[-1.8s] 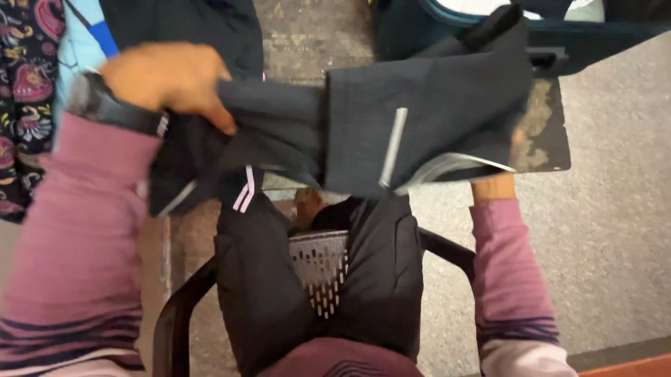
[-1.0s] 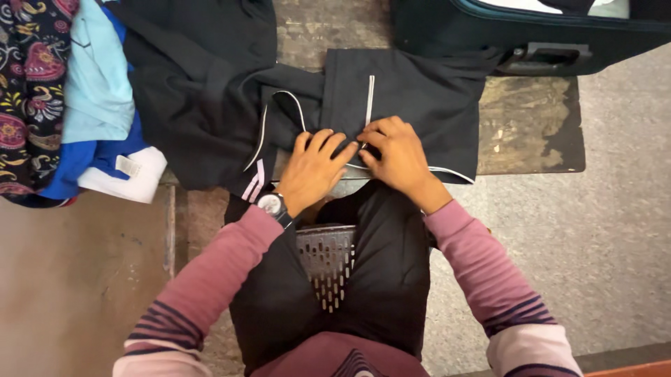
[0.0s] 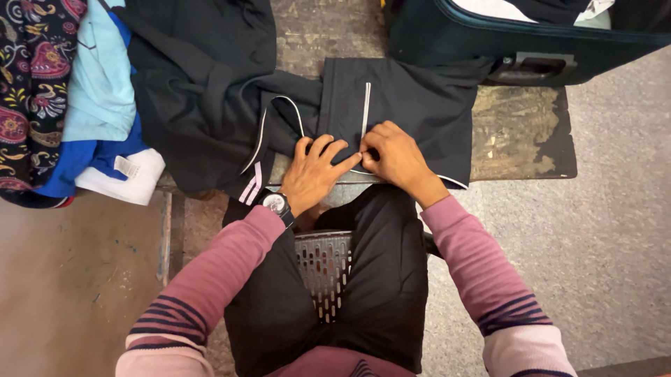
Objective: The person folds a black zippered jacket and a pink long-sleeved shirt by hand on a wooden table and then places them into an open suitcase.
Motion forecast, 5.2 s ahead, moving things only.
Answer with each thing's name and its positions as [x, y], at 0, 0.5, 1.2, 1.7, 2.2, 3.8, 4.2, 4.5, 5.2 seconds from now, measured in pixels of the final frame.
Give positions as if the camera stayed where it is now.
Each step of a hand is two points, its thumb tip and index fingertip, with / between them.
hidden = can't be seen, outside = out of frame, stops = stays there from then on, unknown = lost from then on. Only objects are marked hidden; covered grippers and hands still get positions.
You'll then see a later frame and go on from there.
black zippered jacket with white piping: [323, 115] [323, 115] [322, 114] [321, 112] [317, 116] [322, 127] [322, 145] [340, 155] [362, 119]
left hand: [340, 170]/[357, 156] [342, 171]/[357, 154] [340, 171]/[356, 156] [341, 171]/[356, 154] [330, 167]/[327, 150] [291, 169]/[293, 152] [275, 202]/[278, 194] [250, 124]/[258, 119] [297, 94]/[292, 52]
right hand: [366, 156]/[367, 150] [370, 150]/[372, 142] [369, 124]/[371, 119] [375, 73]/[380, 72] [341, 175]/[346, 131] [520, 166]/[553, 163] [565, 146]/[559, 144] [640, 84]/[630, 90] [407, 116]/[434, 81]

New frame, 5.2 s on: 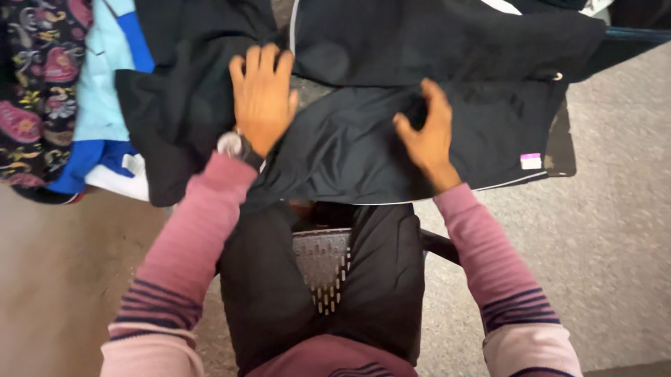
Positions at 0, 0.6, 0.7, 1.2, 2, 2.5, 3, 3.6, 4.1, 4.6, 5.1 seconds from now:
black zippered jacket with white piping: [356, 115] [369, 102] [365, 92] [367, 97] [373, 98] [363, 103] [355, 103] [364, 96] [355, 116] [334, 119] [379, 133]
left hand: [294, 92]/[289, 52] [191, 78]/[198, 75] [199, 54]/[198, 48] [277, 108]/[259, 91] [97, 49]/[89, 27] [317, 143]/[299, 107] [319, 131]/[319, 125] [336, 118]/[340, 77] [329, 148]/[347, 133] [380, 165]/[357, 151] [397, 260]/[395, 239]
right hand: [400, 113]/[425, 80] [414, 143]/[452, 103] [413, 144]/[452, 102] [416, 142]/[452, 102] [422, 139]/[448, 108] [478, 131]/[504, 124] [518, 144]/[563, 155] [492, 133]/[557, 115] [369, 185]/[373, 134] [382, 161]/[374, 149] [414, 123]/[410, 98]

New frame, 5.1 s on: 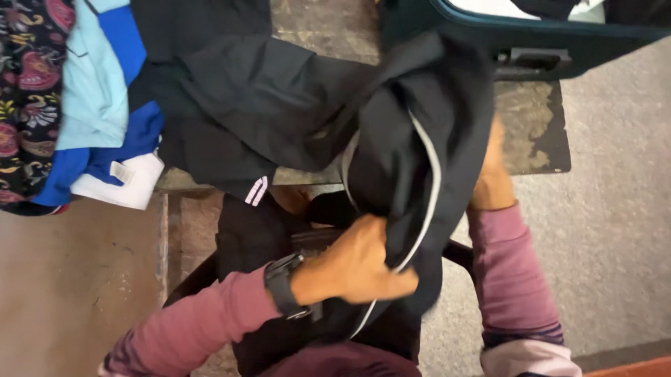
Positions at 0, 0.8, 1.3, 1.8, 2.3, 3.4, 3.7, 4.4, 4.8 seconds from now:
black zippered jacket with white piping: [388, 136] [348, 226] [331, 123] [105, 43] [75, 81] stops
black pants with white lettering: [545, 7] [545, 7] [545, 7] [545, 7] [545, 7] [545, 7] outside outside outside
left hand: [410, 277]/[407, 253] [331, 354]/[340, 324] [282, 306]/[265, 266] outside [232, 41]/outside [333, 86]/[328, 73] [331, 79]/[327, 65] [330, 83]/[326, 61] [336, 80]/[328, 59]
right hand: [431, 130]/[423, 99] [289, 227]/[283, 136] [317, 86]/[312, 49] unknown

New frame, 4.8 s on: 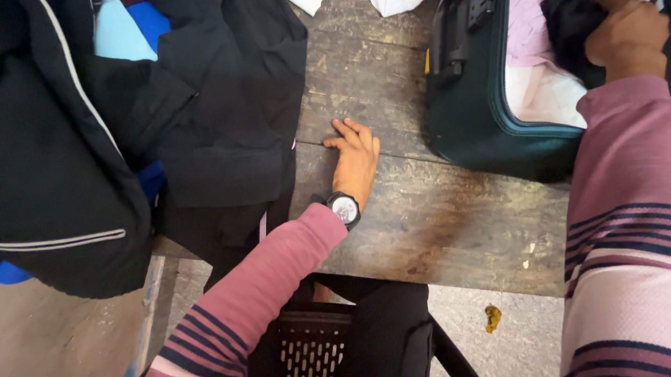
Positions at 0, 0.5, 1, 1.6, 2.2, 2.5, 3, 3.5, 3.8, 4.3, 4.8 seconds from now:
black pants with white lettering: [587, 31] [639, 18] [590, 86] [480, 238] [482, 247] [478, 258] [475, 244] [464, 267] [442, 308] [418, 300] [414, 303]
left hand: [364, 153]/[358, 128] [363, 145]/[355, 125] [343, 193]/[346, 171] [324, 242]/[325, 227] [330, 242]/[325, 228] [328, 242]/[323, 228] [327, 244]/[323, 229] [311, 242]/[319, 224] [343, 257]/[318, 211] [285, 237]/[272, 205] [327, 277]/[333, 263]
right hand: [604, 33]/[604, 5] outside unknown

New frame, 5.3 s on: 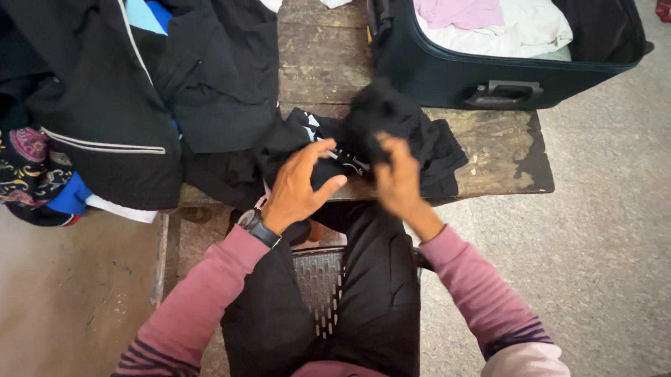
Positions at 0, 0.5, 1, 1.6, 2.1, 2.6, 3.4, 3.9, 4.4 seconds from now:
black pants with white lettering: [372, 136] [360, 144] [357, 149] [322, 145] [350, 135] [359, 137] [362, 142] [373, 152] [391, 137]
left hand: [340, 180]/[330, 145] [316, 152]/[321, 140] [334, 172]/[325, 142] [235, 122]/[203, 103] [152, 107]/[109, 97] [283, 143]/[253, 105] [304, 172]/[300, 138] [266, 143]/[256, 107] [287, 155]/[262, 117]
right hand: [383, 158]/[383, 142] [413, 139]/[440, 119] [350, 186]/[340, 157] [419, 162]/[440, 141] [547, 162]/[563, 170] [531, 147]/[546, 143] [486, 121]/[478, 130] [557, 127]/[544, 110] [608, 114]/[632, 113]

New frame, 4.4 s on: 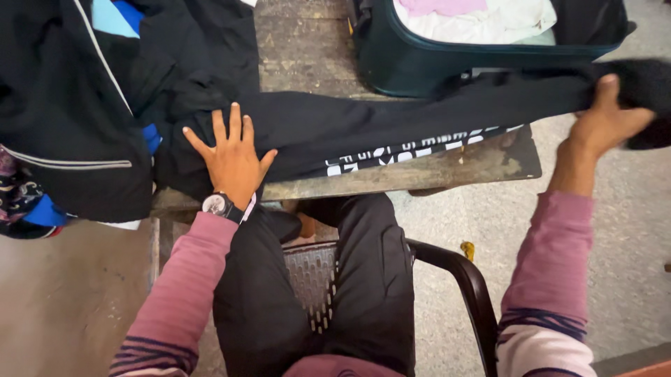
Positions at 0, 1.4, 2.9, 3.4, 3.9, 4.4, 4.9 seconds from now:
black pants with white lettering: [377, 131] [371, 146] [359, 139] [355, 138] [359, 140] stops
left hand: [275, 155]/[247, 117] [291, 165]/[279, 135] [290, 192]/[288, 153] [281, 157]/[272, 154] [252, 157]/[250, 133] stops
right hand: [592, 97]/[616, 94] [526, 157]/[570, 151] [409, 142]/[422, 123] [343, 159]/[344, 152] [354, 163]/[364, 147] [351, 149]/[364, 152] [349, 156]/[364, 150]

